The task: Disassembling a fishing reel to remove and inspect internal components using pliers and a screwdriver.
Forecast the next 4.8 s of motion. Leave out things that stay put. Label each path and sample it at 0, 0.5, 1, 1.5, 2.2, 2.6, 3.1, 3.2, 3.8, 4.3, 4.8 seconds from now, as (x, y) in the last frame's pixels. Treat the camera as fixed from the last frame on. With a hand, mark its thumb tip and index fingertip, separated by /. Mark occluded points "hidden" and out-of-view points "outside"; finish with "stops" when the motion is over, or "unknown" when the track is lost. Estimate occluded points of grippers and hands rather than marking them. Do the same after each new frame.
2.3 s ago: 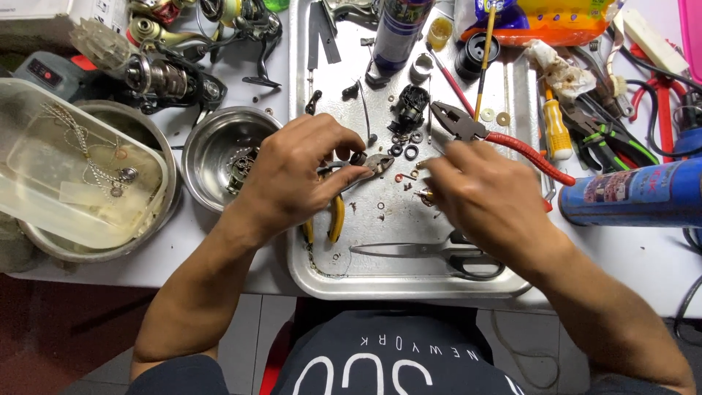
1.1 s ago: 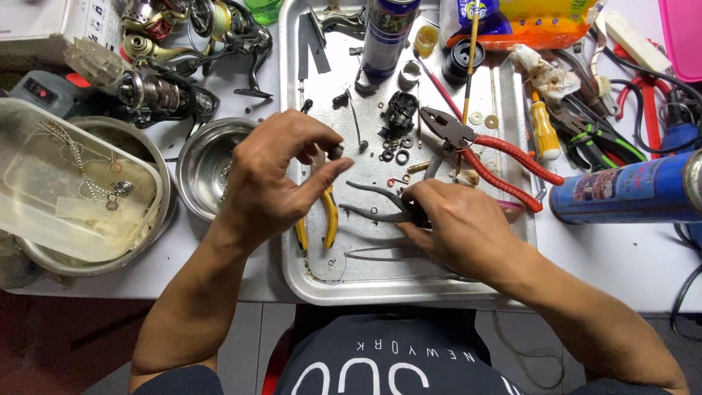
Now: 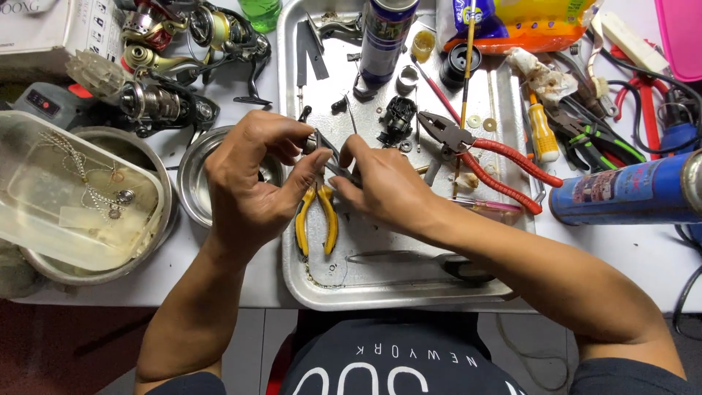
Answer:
red-handled combination pliers: (479, 155) (479, 155) (475, 155) (416, 205) (443, 236) (439, 201) (430, 189) (432, 188) (450, 218) (438, 240) (425, 241)
black-handled scissors: (433, 259) (433, 259) (433, 259) (433, 259) (433, 259) (437, 261) (594, 326) (689, 361) (660, 250) (627, 127) (627, 127)
small black cylindrical reel part: (310, 146) (325, 153) (365, 185) (332, 163) (408, 211) (384, 181) (355, 169) (354, 167) (391, 198) (405, 218) (377, 208)
left hand: (325, 150)/(307, 135) (338, 161)/(321, 145) (376, 195)/(367, 180) (348, 175)/(329, 154) (414, 225)/(404, 200) (397, 194)/(384, 180) (370, 182)/(353, 168) (368, 183)/(353, 167) (404, 214)/(392, 197) (420, 234)/(407, 218) (382, 224)/(376, 205)
right hand: (333, 185)/(347, 165) (386, 181)/(399, 147) (474, 180)/(504, 143) (424, 244)/(428, 186) (438, 234)/(425, 204) (484, 275)/(485, 254) (643, 370)/(646, 335) outside (689, 214)/outside (483, 293)/(495, 234) (448, 269)/(448, 221)

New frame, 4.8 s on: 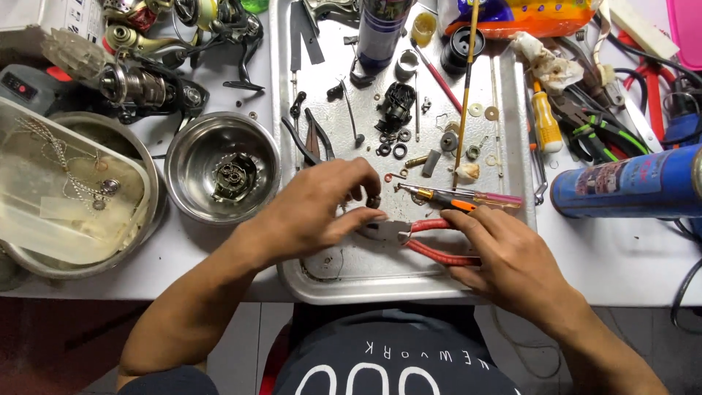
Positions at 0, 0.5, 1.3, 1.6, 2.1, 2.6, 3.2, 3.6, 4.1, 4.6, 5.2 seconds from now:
small black cylindrical reel part: (373, 201) (377, 227) (375, 222) (384, 226) stops
left hand: (378, 218)/(371, 198) (379, 245)/(376, 219) (378, 240)/(372, 213) (389, 243)/(383, 216) (385, 240)/(380, 214) (384, 242)/(380, 214) (382, 234)/(380, 216) (380, 238)/(381, 212) (380, 235)/(381, 215) (339, 157)/(332, 146) (350, 138)/(329, 138)
right hand: (446, 263)/(445, 214) (443, 259)/(456, 208) (448, 254)/(464, 243) (448, 253)/(463, 244) (448, 255)/(461, 242) (449, 252)/(461, 242) (448, 251)/(458, 240) (448, 250)/(458, 239) (449, 250)/(462, 240) (468, 226)/(482, 220) (422, 176)/(441, 171)

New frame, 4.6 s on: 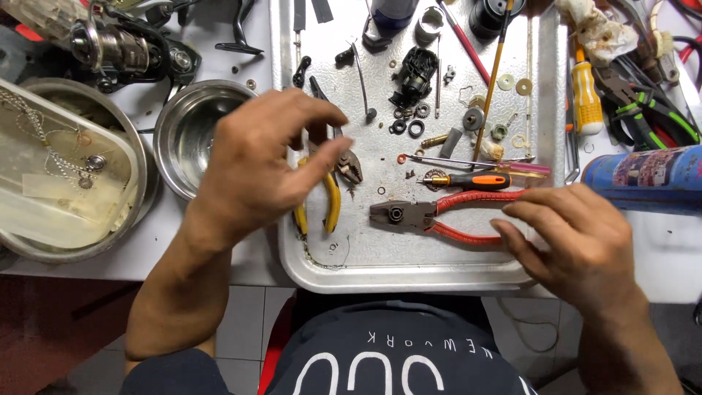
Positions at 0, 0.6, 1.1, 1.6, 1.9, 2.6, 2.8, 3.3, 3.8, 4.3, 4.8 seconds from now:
pink-handled screwdriver: (497, 167) (497, 167) (497, 167) (497, 167) (497, 167) (497, 167) (497, 167) (497, 167) (497, 167) (503, 166) (514, 163)
left hand: (351, 140)/(343, 126) (364, 116)/(340, 115) (334, 96)/(311, 92) (341, 115)/(329, 116) (354, 124)/(340, 126) (322, 112)/(316, 105) (307, 103)/(311, 93) (326, 144)/(327, 129) (328, 187)/(332, 183) (350, 190)/(350, 169) (375, 175)/(372, 159)
right hand: (492, 220)/(508, 213) (444, 161)/(466, 156) (459, 152)/(470, 136) (462, 132)/(462, 125) (464, 142)/(467, 124) (477, 128)/(480, 115) (466, 124)/(476, 110) (493, 130)/(502, 123) (503, 177)/(506, 154) (511, 182)/(514, 156) (514, 176)/(523, 150)

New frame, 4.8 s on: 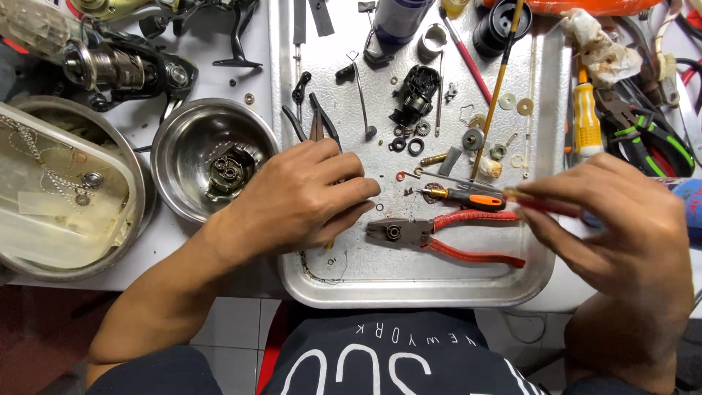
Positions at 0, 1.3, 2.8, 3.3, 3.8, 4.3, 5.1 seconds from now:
yellow-handled long-nose pliers: (315, 214) (315, 214) (337, 269) (381, 265) (371, 274) (471, 377) (516, 286)
pink-handled screwdriver: (511, 196) (441, 294) (423, 278) (425, 258) (424, 270) (422, 279) (421, 291)
left hand: (372, 202)/(370, 186) (391, 247)/(415, 232) (413, 252)/(409, 243) (414, 244)/(408, 234) (418, 251)/(403, 242) (412, 253)/(407, 243) (407, 256)/(420, 251)
right hand: (510, 210)/(520, 185) (444, 273)/(432, 257) (374, 297)/(351, 286) (372, 313)/(412, 288) (375, 290)/(398, 284) outside/(438, 327) (515, 328)/(546, 289)

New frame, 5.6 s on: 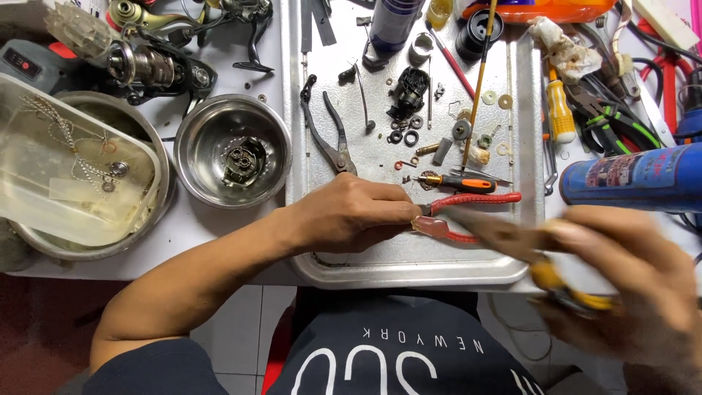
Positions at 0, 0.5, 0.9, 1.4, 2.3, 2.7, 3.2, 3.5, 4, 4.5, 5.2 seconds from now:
yellow-handled long-nose pliers: (532, 250) (608, 275) (601, 281) (467, 277) (514, 241) (510, 151) (473, 168) (458, 187) (468, 168) stops
pink-handled screwdriver: (422, 225) (422, 228) (421, 232) (420, 237) (416, 227) (381, 131) (349, 108) (340, 102) (331, 186) (330, 154) (334, 168)
small black cylindrical reel part: hidden hidden hidden hidden hidden (395, 214) (387, 189) (389, 192) (426, 216) (414, 211) (437, 223)
left hand: (408, 223)/(416, 220) (406, 225)/(419, 222) (406, 227)/(418, 226) (407, 243)/(418, 236) (404, 227)/(416, 224) (391, 166)/(395, 168) (361, 123)/(363, 131) (356, 119)/(361, 126) (376, 209)/(377, 197) (363, 167)/(361, 164) (360, 185)/(364, 178)
right hand: (540, 306)/(559, 226) (561, 323)/(632, 230) (547, 320)/(620, 235) (493, 308)/(471, 259) (511, 281)/(532, 214) (500, 189)/(535, 123) (474, 200)/(486, 144) (469, 221)/(469, 167) (418, 224)/(420, 202) (413, 223)/(421, 212) (438, 238)/(414, 223)

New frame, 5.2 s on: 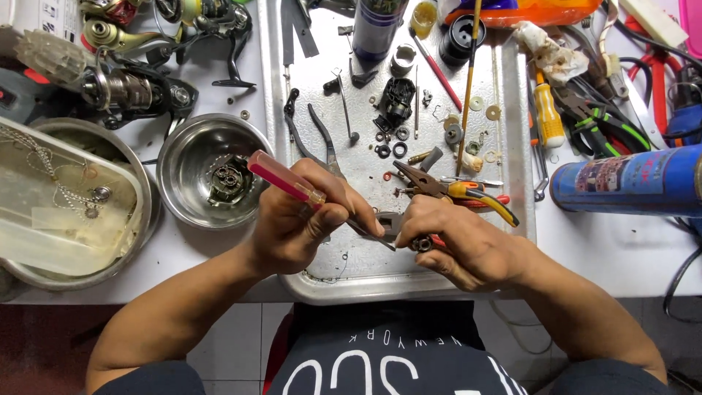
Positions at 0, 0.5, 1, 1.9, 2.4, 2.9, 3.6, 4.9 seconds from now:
pink-handled screwdriver: (313, 197) (325, 219) (306, 275) (335, 296) (345, 279) (376, 241) (382, 234) (383, 236)
small black cylindrical reel part: (422, 244) (423, 252) (412, 246) (401, 239) (394, 233) hidden hidden hidden
left hand: (339, 216)/(345, 204) (361, 229)/(363, 224) (344, 298)/(343, 264) (379, 306)/(359, 269) (394, 279)/(366, 267) (392, 235)/(383, 237) (398, 227)/(390, 230) (397, 228)/(391, 231)
right hand: (423, 259)/(399, 243) (409, 266)/(396, 243) (402, 261)/(395, 231) (398, 251)/(388, 222) (390, 236)/(379, 220) (394, 230)/(380, 217) (405, 228)/(388, 218) (399, 225)/(390, 213)

